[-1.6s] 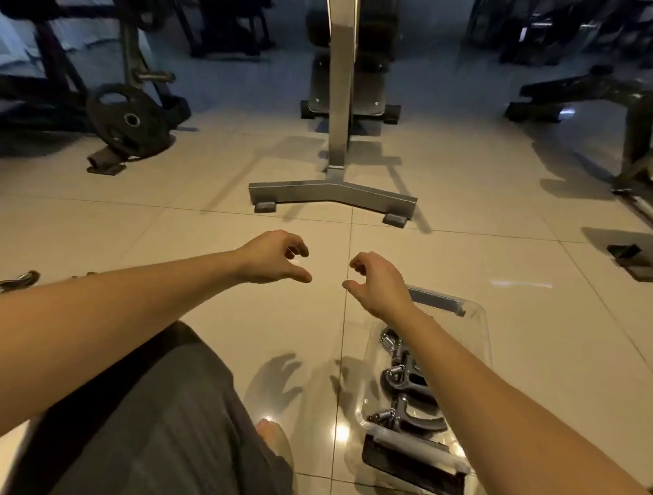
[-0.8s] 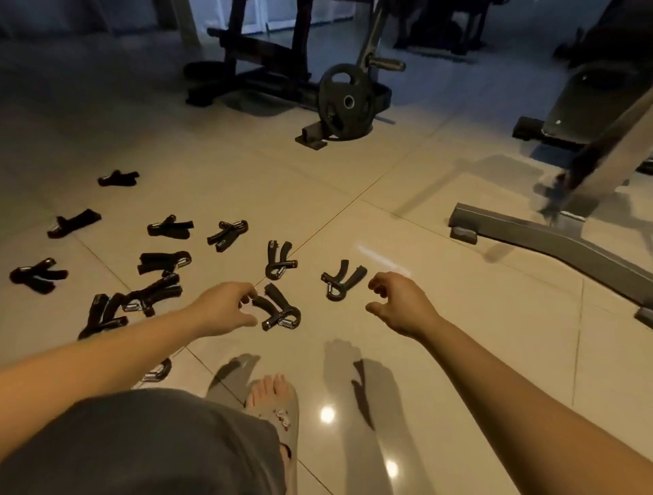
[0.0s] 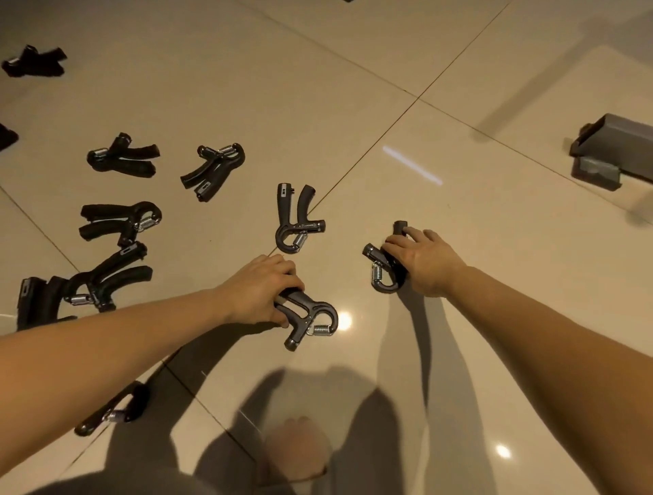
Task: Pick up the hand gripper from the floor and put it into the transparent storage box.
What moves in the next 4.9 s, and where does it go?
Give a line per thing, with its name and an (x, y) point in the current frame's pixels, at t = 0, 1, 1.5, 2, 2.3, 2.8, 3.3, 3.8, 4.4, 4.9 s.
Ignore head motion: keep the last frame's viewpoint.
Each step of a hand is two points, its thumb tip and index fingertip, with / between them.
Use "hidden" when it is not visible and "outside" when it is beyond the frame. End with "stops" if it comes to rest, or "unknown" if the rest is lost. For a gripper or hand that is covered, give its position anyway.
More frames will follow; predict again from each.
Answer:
black hand gripper: (388, 261) hidden hidden hidden hidden hidden hidden hidden outside outside
black hand gripper: (304, 314) outside hidden hidden hidden hidden hidden hidden outside outside
left hand: (292, 324)/(303, 290) outside unknown
right hand: (411, 273)/(386, 246) outside unknown

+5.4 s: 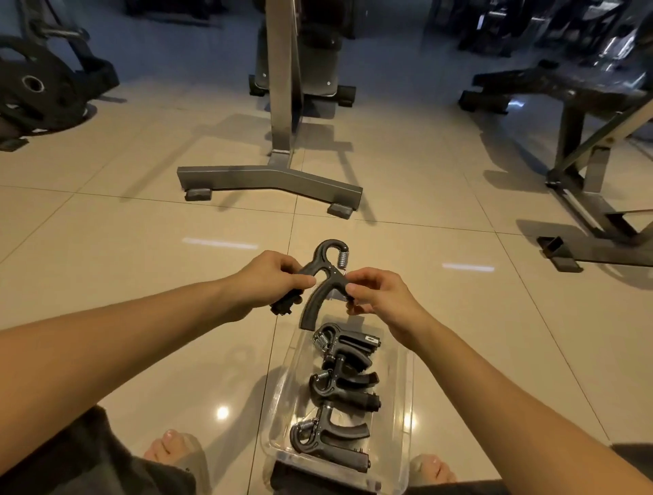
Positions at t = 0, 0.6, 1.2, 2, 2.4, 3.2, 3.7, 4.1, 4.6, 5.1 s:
black hand gripper: (321, 279) (336, 292) (349, 274) (345, 275) (349, 325) (338, 339) (337, 339) (343, 346) stops
left hand: (314, 277)/(310, 283) (313, 277)/(325, 255) (319, 263)/(324, 252) (327, 252)/(326, 260) (302, 353)/(314, 299) (300, 360)/(313, 299) (300, 357)/(318, 299) (252, 307)/(253, 268) outside outside
right hand: (348, 288)/(342, 284) (363, 270)/(351, 270) (361, 246)/(350, 261) (363, 286)/(364, 245) (357, 337)/(373, 324) (348, 348)/(365, 329) (360, 336)/(370, 324) (300, 279)/(307, 272) outside/(11, 295) outside

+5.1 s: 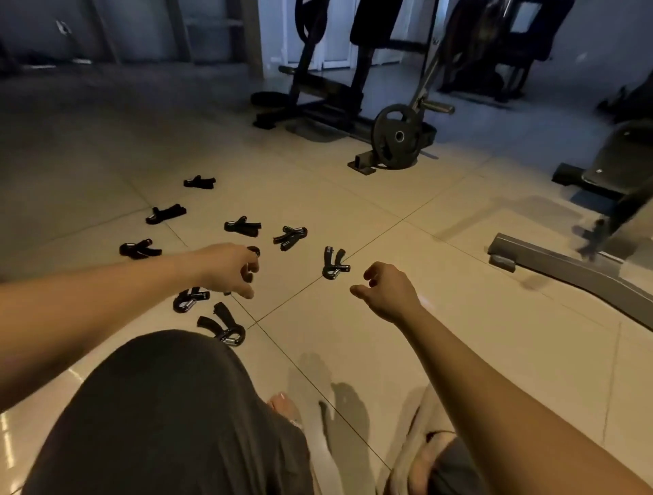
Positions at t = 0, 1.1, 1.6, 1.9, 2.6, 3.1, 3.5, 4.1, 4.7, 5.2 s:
black hand gripper: hidden (224, 276) (239, 289) (258, 267) (373, 215) outside hidden hidden outside outside
black hand gripper: (225, 327) (229, 331) (210, 330) (216, 299) (295, 255) (504, 363) outside outside outside outside
left hand: (256, 295)/(257, 270) (213, 334)/(232, 305) (199, 340)/(200, 324) (214, 315)/(210, 297) (294, 277)/(284, 237) (492, 392)/(475, 324) outside outside outside outside
right hand: (352, 286)/(365, 278) (233, 283)/(227, 265) (246, 298)/(249, 284) (262, 282)/(271, 268) (372, 236)/(384, 204) outside outside outside outside outside

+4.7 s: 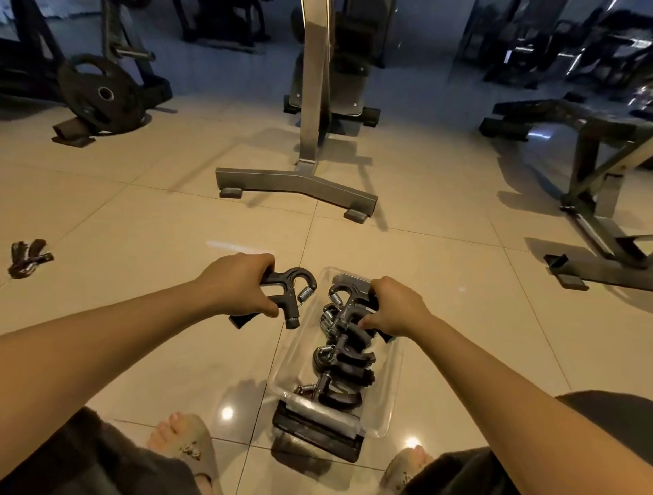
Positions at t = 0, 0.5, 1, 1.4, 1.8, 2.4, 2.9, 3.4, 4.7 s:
black hand gripper: (356, 304) (353, 315) (341, 325) (342, 323) (350, 325) stops
black hand gripper: (283, 293) (293, 290) (294, 287) (294, 286) (305, 257) (323, 275) (318, 265) (328, 262) (338, 355)
left hand: (279, 309)/(268, 277) (286, 302)/(280, 275) (290, 299)/(283, 274) (289, 300)/(282, 273) (308, 273)/(292, 248) (329, 245)/(325, 236) (307, 236)/(313, 229) (308, 252)/(312, 245) (294, 356)/(318, 294)
right hand: (359, 322)/(370, 298) (355, 315)/(366, 302) (344, 320)/(351, 305) (343, 316)/(355, 301) (340, 235)/(342, 251) (336, 245)/(334, 250) (336, 242)/(343, 231) (329, 284)/(344, 262) (349, 370)/(353, 347)

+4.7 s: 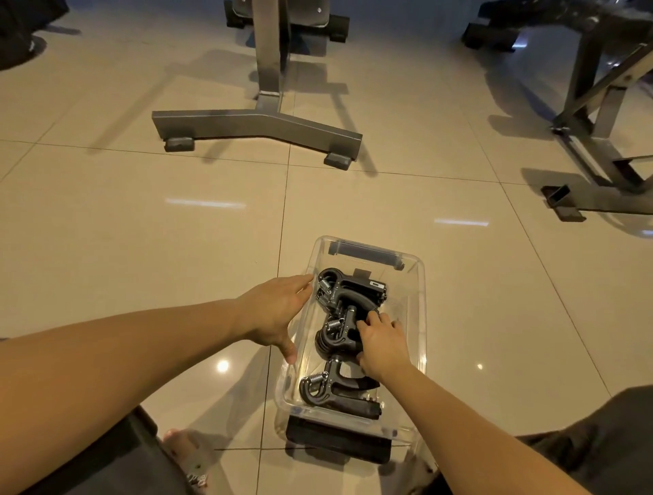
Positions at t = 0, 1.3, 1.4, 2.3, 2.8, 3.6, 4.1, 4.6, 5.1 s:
left hand: (302, 361)/(318, 277) outside outside outside outside outside outside outside outside
right hand: (360, 352)/(361, 325) (83, 260)/(107, 227) outside outside outside outside outside outside outside

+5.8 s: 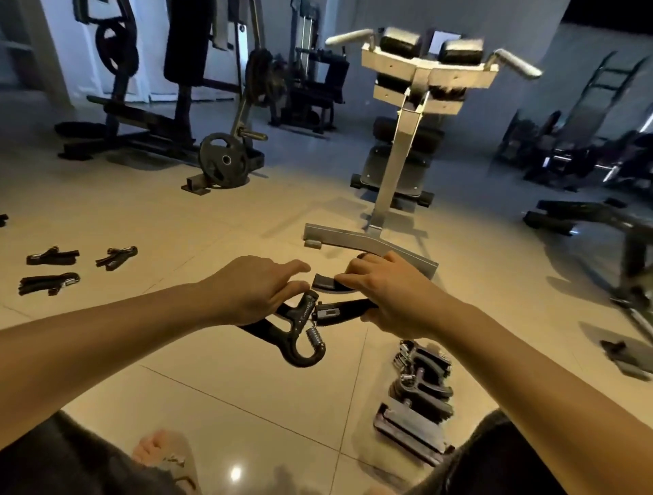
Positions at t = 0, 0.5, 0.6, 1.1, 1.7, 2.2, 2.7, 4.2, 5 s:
black hand gripper: (345, 299) (432, 341) (435, 338) (449, 296) (450, 288) (433, 294) (444, 291) (414, 379) (432, 365)
black hand gripper: (292, 332) (398, 375) (407, 370) (430, 327) (425, 317) (412, 295) (415, 298) (404, 317) (410, 316)
left hand: (310, 280)/(313, 260) (412, 336)/(402, 327) (417, 332)/(403, 326) (432, 303)/(412, 301) (425, 299)/(416, 294) (412, 282)/(414, 261) (416, 281)/(410, 278) (387, 314)/(386, 320) (398, 310)/(395, 314)
right hand: (352, 311)/(327, 274) (448, 350)/(423, 324) (451, 340)/(426, 320) (466, 300)/(469, 287) (457, 289)/(455, 295) (436, 286)/(429, 300) (455, 275)/(439, 292) (427, 392)/(429, 381) (433, 336)/(428, 334)

